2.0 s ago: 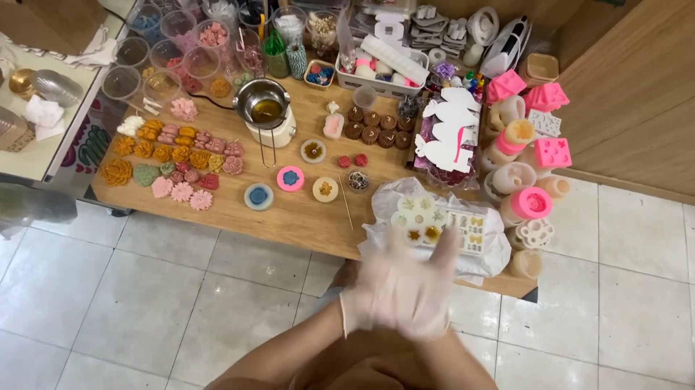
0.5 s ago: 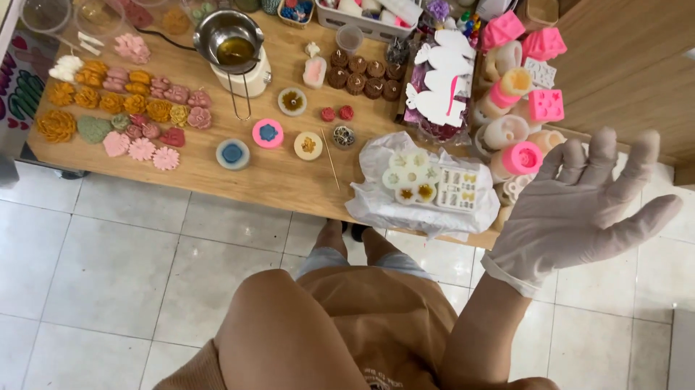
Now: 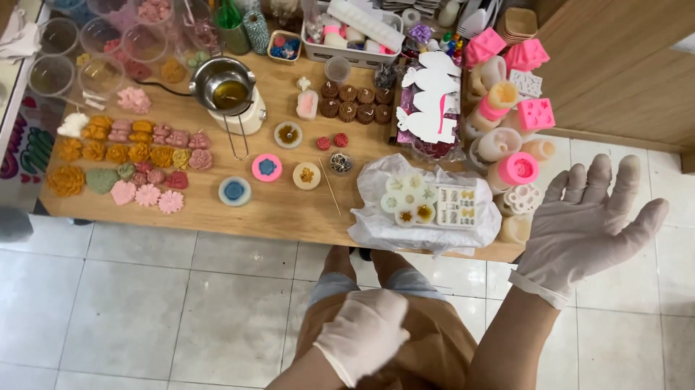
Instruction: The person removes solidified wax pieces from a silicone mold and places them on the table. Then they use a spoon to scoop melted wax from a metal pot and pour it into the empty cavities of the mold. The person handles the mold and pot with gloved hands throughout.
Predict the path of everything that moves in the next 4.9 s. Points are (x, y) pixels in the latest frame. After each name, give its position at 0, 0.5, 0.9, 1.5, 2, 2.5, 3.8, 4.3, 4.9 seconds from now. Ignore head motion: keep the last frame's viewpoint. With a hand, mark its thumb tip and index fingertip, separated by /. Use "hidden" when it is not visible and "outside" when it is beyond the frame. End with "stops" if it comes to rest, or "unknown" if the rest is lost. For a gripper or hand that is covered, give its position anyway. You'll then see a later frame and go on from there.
white rectangular silicone bow mold: (456, 207) (456, 207) (445, 209) (478, 217) (381, 317) (402, 321) (439, 197) stops
slim pink tweezers: (442, 113) (442, 113) (442, 113) (442, 113) (442, 113) (442, 113) (428, 105) (445, 90) (434, 215)
yellow wax bow piece: (466, 212) (466, 212) (456, 215) (492, 227) (391, 306) hidden (449, 205) stops
left hand: (411, 340)/(398, 320) (352, 315)/(343, 281) (368, 307)/(353, 282) (380, 254)/(369, 231) (371, 298)/(379, 278) (401, 311)/(404, 302) (338, 254)/(343, 252) (348, 259)/(353, 258) (387, 227)/(390, 232)
right hand: (668, 208)/(627, 172) (469, 233)/(482, 175) (446, 235)/(450, 184) (473, 246)/(480, 195) (397, 338)/(361, 262) (397, 339)/(389, 280) (425, 114)/(437, 107) (448, 109)/(451, 103) (431, 229)/(433, 226)

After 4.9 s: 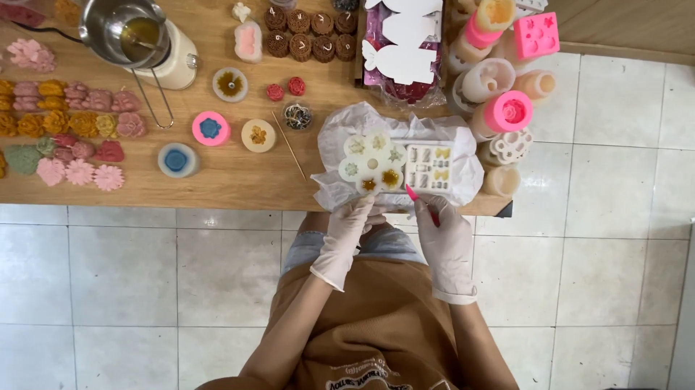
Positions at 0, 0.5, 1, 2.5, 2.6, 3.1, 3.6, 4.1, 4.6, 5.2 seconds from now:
slim pink tweezers: (419, 202) (405, 201) (398, 200) (402, 197) (401, 197) (403, 186) (467, 114) (398, 40) (430, 51) (430, 51)
left hand: (369, 199)/(374, 200) (371, 200)/(377, 201) (369, 198)/(377, 199) (375, 204)/(384, 206) (376, 204)/(384, 205) (377, 205)/(386, 206) (382, 218)/(389, 215) (382, 230)/(390, 226) (379, 233)/(386, 231) (384, 241)/(390, 237)
right hand: (419, 204)/(421, 198) (408, 203)/(408, 203) (402, 201)/(401, 204) (409, 199)/(411, 201) (407, 199)/(411, 202) (412, 189)/(413, 189) (478, 123)/(470, 119) (411, 40)/(407, 28) (450, 132)/(456, 90) (437, 193)/(433, 132)

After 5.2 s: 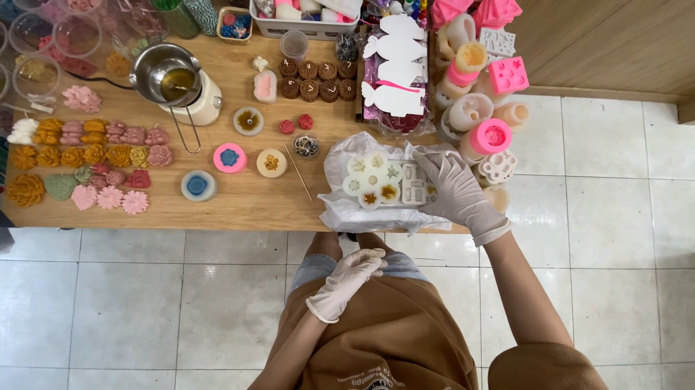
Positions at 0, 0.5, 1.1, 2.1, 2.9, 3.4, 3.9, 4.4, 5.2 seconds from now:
white rectangular silicone bow mold: (419, 184) (448, 198) (413, 239) (403, 186) (413, 208) (413, 214) (411, 213) (406, 212) (402, 214)
yellow wax bow piece: hidden hidden (438, 211) (384, 163) (389, 187) (390, 193) (387, 191) (380, 193) (378, 196)
yellow wax bow piece: (431, 191) (464, 204) (435, 244) (421, 157) (434, 179) (434, 182) (430, 182) (422, 184) (422, 185)
left hand: (377, 258)/(383, 255) (391, 251)/(394, 246) (418, 258)/(410, 225) (369, 214)/(369, 196) (373, 219)/(368, 198) (371, 222)/(371, 204) (370, 222)/(368, 198) (361, 208)/(367, 188) (351, 199)/(369, 194)
right hand: (423, 210)/(415, 155) (447, 229)/(443, 170) (429, 236)/(431, 192) (414, 186)/(407, 155) (406, 203)/(411, 175) (406, 208)/(406, 181) (402, 208)/(408, 178) (396, 207)/(402, 183) (395, 210)/(398, 175)

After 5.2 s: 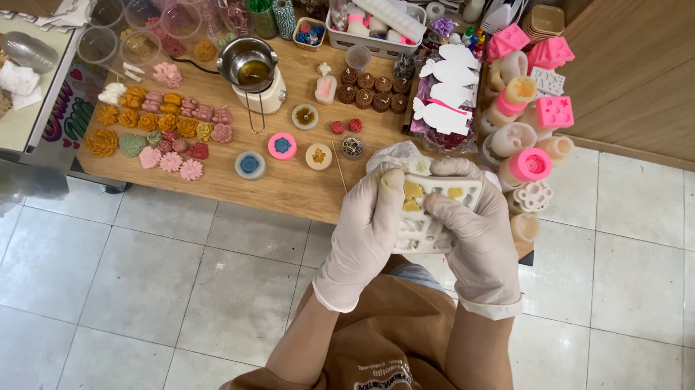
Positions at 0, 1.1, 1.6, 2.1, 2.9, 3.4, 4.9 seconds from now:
white rectangular silicone bow mold: (433, 213) (378, 181) (403, 163) (403, 167) (398, 198) (397, 197) (471, 171)
yellow wax bow piece: (413, 196) hidden (362, 185) hidden hidden hidden (305, 146)
yellow wax bow piece: (455, 193) hidden hidden hidden hidden (421, 183) (486, 176)
left hand: (398, 176)/(411, 180) (344, 162)/(367, 150) (345, 156)/(370, 139) (364, 154)/(378, 142) (370, 173)/(381, 164) (368, 166)/(385, 162) (305, 135)/(307, 141)
right hand: (432, 199)/(439, 171) (376, 184)/(377, 166) (392, 164)/(403, 145) (389, 167)/(401, 146) (404, 173)/(400, 162) (395, 175)/(402, 161) (495, 156)/(497, 139)

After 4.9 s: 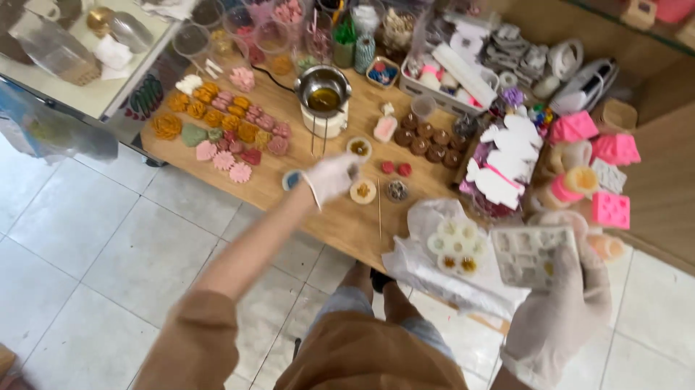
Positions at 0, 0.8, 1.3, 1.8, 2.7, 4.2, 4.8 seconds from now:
white rectangular silicone bow mold: (534, 257) (505, 240) (454, 263) (436, 263) (420, 267) (427, 268) (427, 269)
yellow wax bow piece: (549, 268) (519, 248) (468, 263) (445, 248) (432, 252) (440, 256) (440, 256)
left hand: (357, 160)/(357, 166) (336, 54)/(336, 63) (444, 264)/(449, 252) (426, 250)/(431, 240) (422, 248)/(420, 243) (417, 242)/(423, 250) (417, 245)/(424, 251)
right hand: (565, 251)/(569, 234) (531, 236)/(536, 224) (478, 247)/(478, 232) (471, 250)/(457, 244) (450, 251)/(442, 248) (465, 252)/(451, 255) (465, 254)/(450, 251)

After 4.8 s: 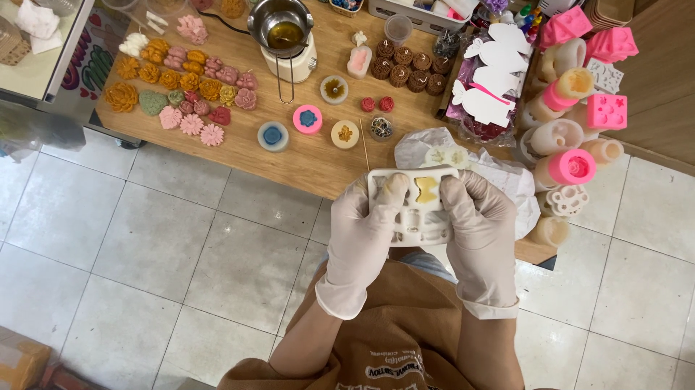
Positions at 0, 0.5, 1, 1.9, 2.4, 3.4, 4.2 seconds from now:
white rectangular silicone bow mold: (415, 206) (418, 205) (416, 209) (441, 188) (440, 194) (448, 181) (435, 173)
yellow wax bow piece: (427, 190) (431, 189) (430, 192) (421, 179) (425, 186) (435, 171) (418, 176)
left hand: (398, 182)/(408, 188) (408, 181)/(407, 194) (404, 184)/(408, 196) (402, 171)/(409, 173) (404, 171)/(416, 185) (413, 159)/(423, 161) (392, 157)/(423, 154)
right hand: (454, 182)/(438, 183) (457, 181)/(443, 185) (457, 186)/(443, 186) (453, 184)/(444, 172) (459, 184)/(442, 170) (457, 171)/(454, 162) (430, 180)/(446, 173)

